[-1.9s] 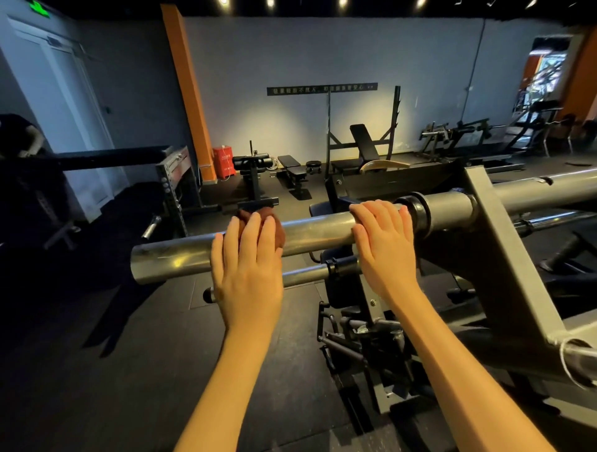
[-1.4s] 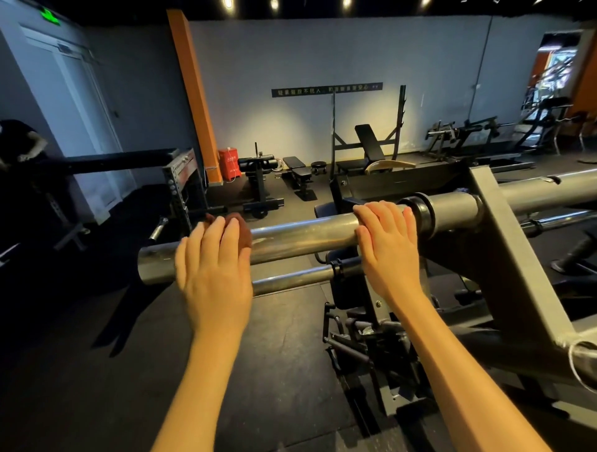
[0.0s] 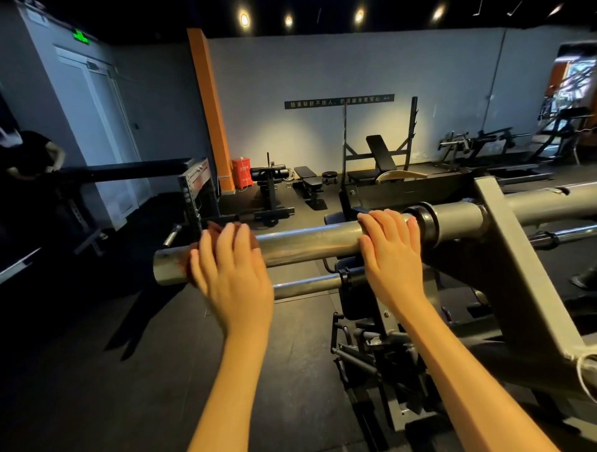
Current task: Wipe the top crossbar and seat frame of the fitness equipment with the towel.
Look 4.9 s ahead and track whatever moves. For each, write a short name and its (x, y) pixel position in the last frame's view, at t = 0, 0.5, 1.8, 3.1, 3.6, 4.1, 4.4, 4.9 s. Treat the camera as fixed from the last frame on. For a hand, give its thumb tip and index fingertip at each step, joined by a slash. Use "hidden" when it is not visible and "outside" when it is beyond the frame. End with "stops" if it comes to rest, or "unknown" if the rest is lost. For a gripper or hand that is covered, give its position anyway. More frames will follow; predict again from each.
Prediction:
brown towel: (222, 240) (182, 247) (226, 244) (166, 272) (165, 269) (164, 265) (170, 265) (227, 242)
left hand: (250, 251)/(237, 228) (202, 258)/(187, 234) (251, 271)/(240, 229) (172, 236)/(181, 224) unknown
right hand: (364, 234)/(362, 216) (302, 245)/(299, 224) (302, 248)/(301, 224) (205, 268)/(216, 235) unknown

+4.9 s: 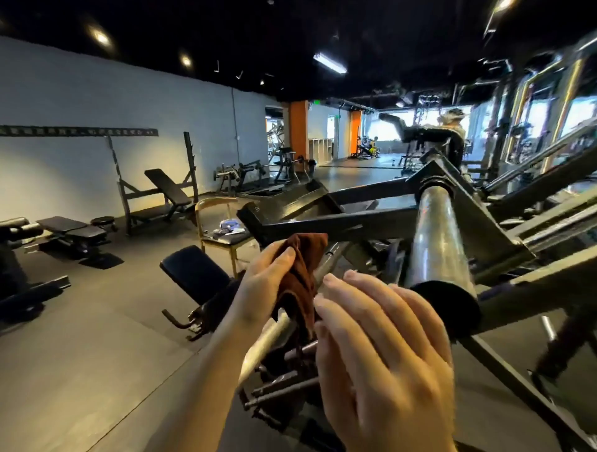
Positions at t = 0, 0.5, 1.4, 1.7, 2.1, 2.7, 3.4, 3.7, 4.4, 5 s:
brown towel: (300, 275) (321, 245) (428, 218) (428, 226) (428, 221) (423, 233) (423, 235) stops
left hand: (293, 249)/(308, 250) (323, 221)/(337, 214) (417, 226)/(452, 210) (414, 252)/(455, 227) (417, 234)/(456, 213) (415, 242)/(460, 217) (424, 214)/(459, 196) (418, 225)/(460, 203) (414, 246)/(456, 217) (425, 207)/(461, 190)
right hand: (322, 317)/(313, 298) (317, 237)/(344, 228) (416, 296)/(452, 256) (430, 300)/(460, 250) (433, 302)/(458, 246) (434, 310)/(454, 245) (437, 307)/(458, 244) (438, 306)/(460, 242) (435, 301)/(461, 242) (437, 304)/(464, 245)

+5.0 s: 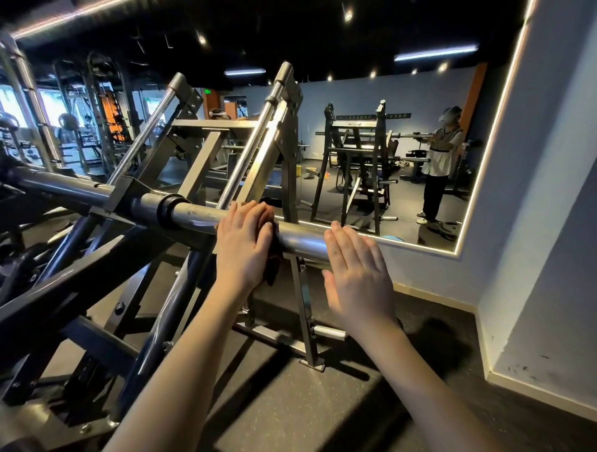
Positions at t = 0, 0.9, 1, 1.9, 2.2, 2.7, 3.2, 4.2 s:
brown towel: (271, 244) (267, 246) (277, 242) (263, 232) (247, 233) (261, 241) (247, 233) (236, 241)
left hand: (266, 222)/(261, 202) (267, 221)/(261, 203) (285, 230)/(278, 208) (272, 232)/(271, 212) (245, 216)/(246, 204) (260, 225)/(264, 211) (249, 230)/(252, 210) (238, 225)/(245, 206)
right hand: (328, 269)/(333, 229) (323, 271)/(335, 230) (318, 269)/(331, 229) (308, 264)/(324, 226) (308, 265)/(325, 226) (307, 264)/(318, 225) (308, 264)/(318, 226) (313, 265)/(314, 225)

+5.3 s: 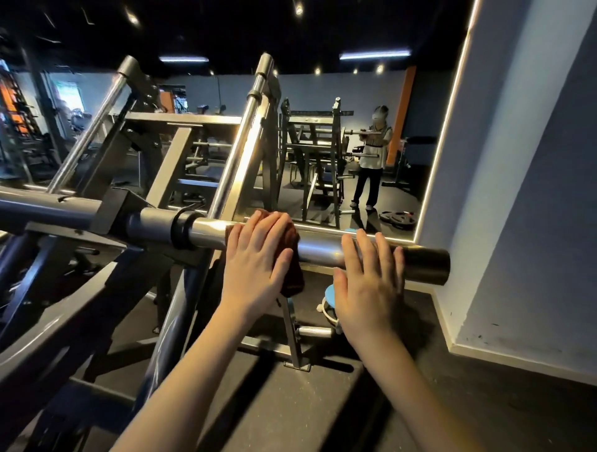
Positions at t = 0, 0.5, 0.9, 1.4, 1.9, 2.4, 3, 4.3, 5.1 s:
brown towel: (285, 252) (252, 246) (254, 246) (245, 247) (242, 246) (220, 230) (206, 225) (220, 240) (269, 265)
left hand: (288, 247)/(287, 215) (212, 219)/(218, 195) (191, 226)/(201, 201) (183, 232)/(193, 199) (181, 229)/(197, 201) (181, 232)/(195, 199) (176, 228)/(191, 198) (184, 231)/(197, 202) (185, 229)/(195, 202)
right hand: (340, 263)/(349, 234) (256, 248)/(271, 229) (266, 261)/(265, 226) (259, 256)/(257, 225) (245, 257)/(253, 227) (224, 231)/(232, 221) (199, 228)/(214, 218) (219, 241)/(223, 217) (237, 249)/(230, 214)

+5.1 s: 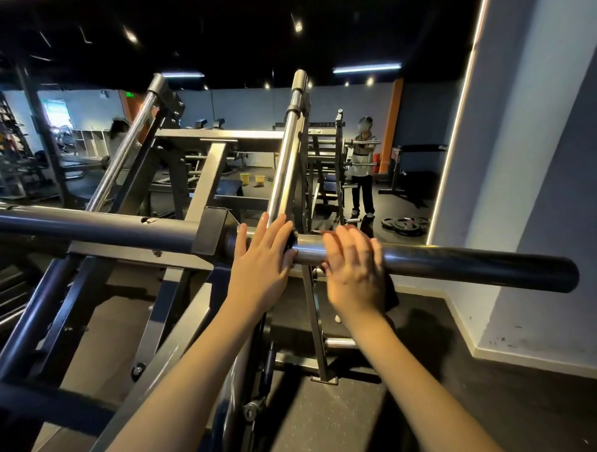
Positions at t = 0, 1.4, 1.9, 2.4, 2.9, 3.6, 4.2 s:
brown towel: (373, 280) (406, 276) (392, 253) (461, 263) (508, 275) (441, 275) (442, 265)
left hand: (294, 247)/(289, 219) (338, 267)/(333, 241) (347, 265)/(337, 240) (410, 271)/(394, 239) (405, 268)/(392, 243) (408, 267)/(395, 238) (404, 271)/(395, 235)
right hand: (331, 264)/(330, 230) (349, 243)/(348, 236) (391, 266)/(394, 238) (465, 270)/(467, 242) (519, 263)/(517, 245) (442, 263)/(439, 242) (446, 276)/(456, 242)

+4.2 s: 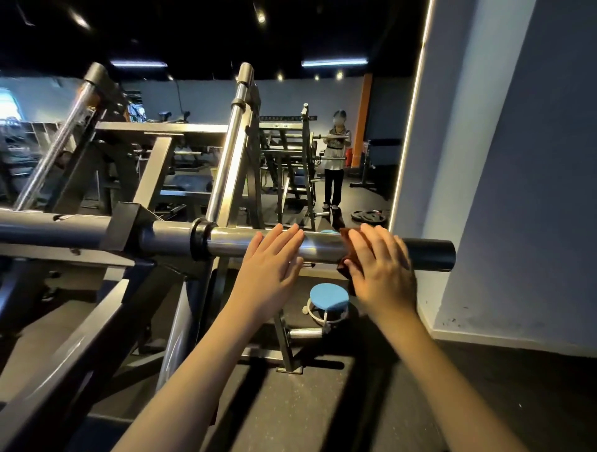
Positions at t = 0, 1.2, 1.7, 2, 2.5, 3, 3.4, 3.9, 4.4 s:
brown towel: (351, 252) (173, 383) (115, 329) (128, 313) (98, 360) (84, 382) (76, 400) (81, 415) (98, 364)
left hand: (301, 258)/(303, 226) (66, 376)/(65, 328) (48, 374)/(75, 333) (54, 370)/(74, 332) (50, 373)/(75, 331) (54, 369)/(76, 333) (52, 368)/(76, 334) (45, 373)/(75, 335) (45, 373)/(75, 335)
right hand: (354, 262)/(361, 230) (175, 347)/(181, 334) (107, 341)/(135, 308) (128, 320)/(150, 296) (92, 377)/(123, 340) (74, 403)/(97, 360) (68, 416)/(81, 374) (66, 425)/(77, 387) (86, 386)/(108, 351)

